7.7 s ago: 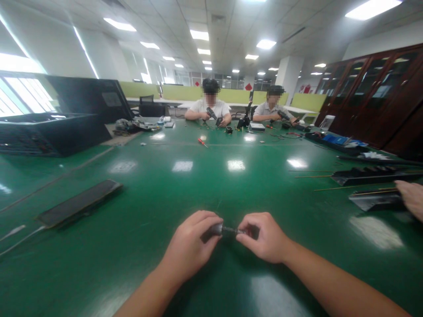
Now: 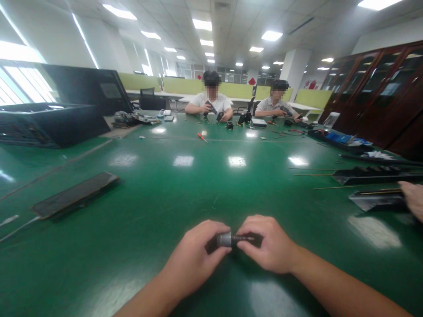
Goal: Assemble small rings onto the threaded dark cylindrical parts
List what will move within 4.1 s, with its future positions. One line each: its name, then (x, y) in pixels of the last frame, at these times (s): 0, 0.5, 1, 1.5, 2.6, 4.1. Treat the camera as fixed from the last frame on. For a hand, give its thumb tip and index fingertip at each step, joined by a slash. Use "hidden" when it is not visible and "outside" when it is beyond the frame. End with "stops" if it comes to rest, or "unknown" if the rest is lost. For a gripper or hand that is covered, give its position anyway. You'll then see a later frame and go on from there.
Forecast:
dark threaded cylindrical part: (227, 240) (225, 237) (223, 235) (221, 234) (214, 231) outside
small dark ring: (241, 239) (240, 235) (242, 233) (242, 232) (244, 230) (229, 256)
left hand: (226, 246)/(230, 237) (223, 244)/(227, 232) (221, 242)/(225, 229) (219, 241)/(224, 228) (212, 234)/(222, 223) (156, 252)/(156, 220)
right hand: (239, 244)/(238, 243) (242, 242)/(239, 240) (243, 238)/(240, 238) (240, 238)/(240, 237) (242, 236)/(243, 236) (229, 268)/(222, 259)

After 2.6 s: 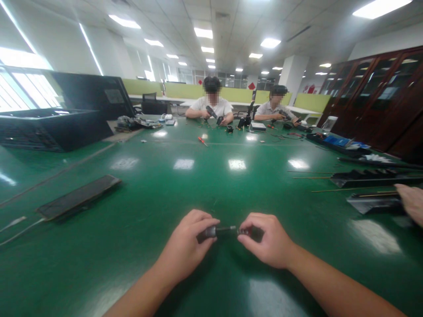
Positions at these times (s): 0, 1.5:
dark threaded cylindrical part: (213, 232) (4, 290)
small dark ring: (243, 232) (227, 256)
left hand: (212, 235)/(221, 225) (158, 251)/(159, 220)
right hand: (240, 238)/(241, 237) (227, 267)/(221, 259)

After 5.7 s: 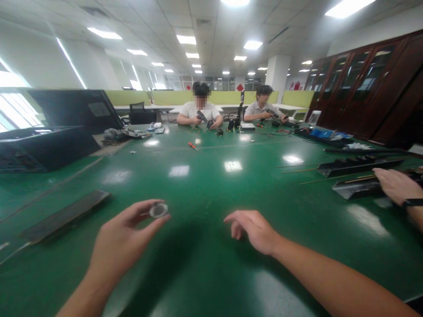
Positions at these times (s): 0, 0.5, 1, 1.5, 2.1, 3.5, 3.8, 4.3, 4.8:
dark threaded cylindrical part: hidden (219, 238) (220, 237) (219, 238) (219, 237) (216, 235) (214, 234) (213, 233) (211, 231)
right hand: (235, 212)/(224, 222) (240, 209)/(230, 217) (229, 241)/(227, 237) (228, 241)/(228, 240) (228, 240)/(229, 240) (229, 237)/(229, 237) (229, 236)/(229, 236) stops

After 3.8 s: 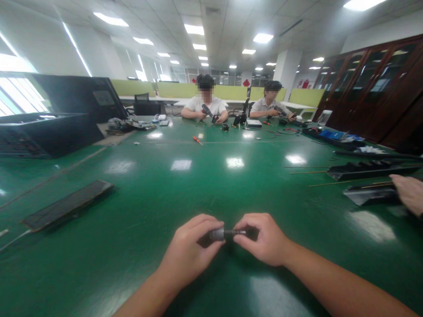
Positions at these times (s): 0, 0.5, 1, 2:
dark threaded cylindrical part: (219, 234) (218, 233) (216, 231) (212, 226)
left hand: (220, 238)/(225, 229) (218, 237)/(224, 228) (217, 234)/(222, 226) (211, 229)/(217, 218)

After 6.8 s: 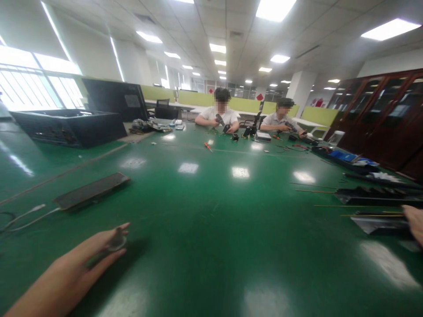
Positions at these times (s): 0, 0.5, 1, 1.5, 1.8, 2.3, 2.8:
dark threaded cylindrical part: hidden (211, 265) (205, 256) (213, 241) (217, 246) (216, 248) (213, 245)

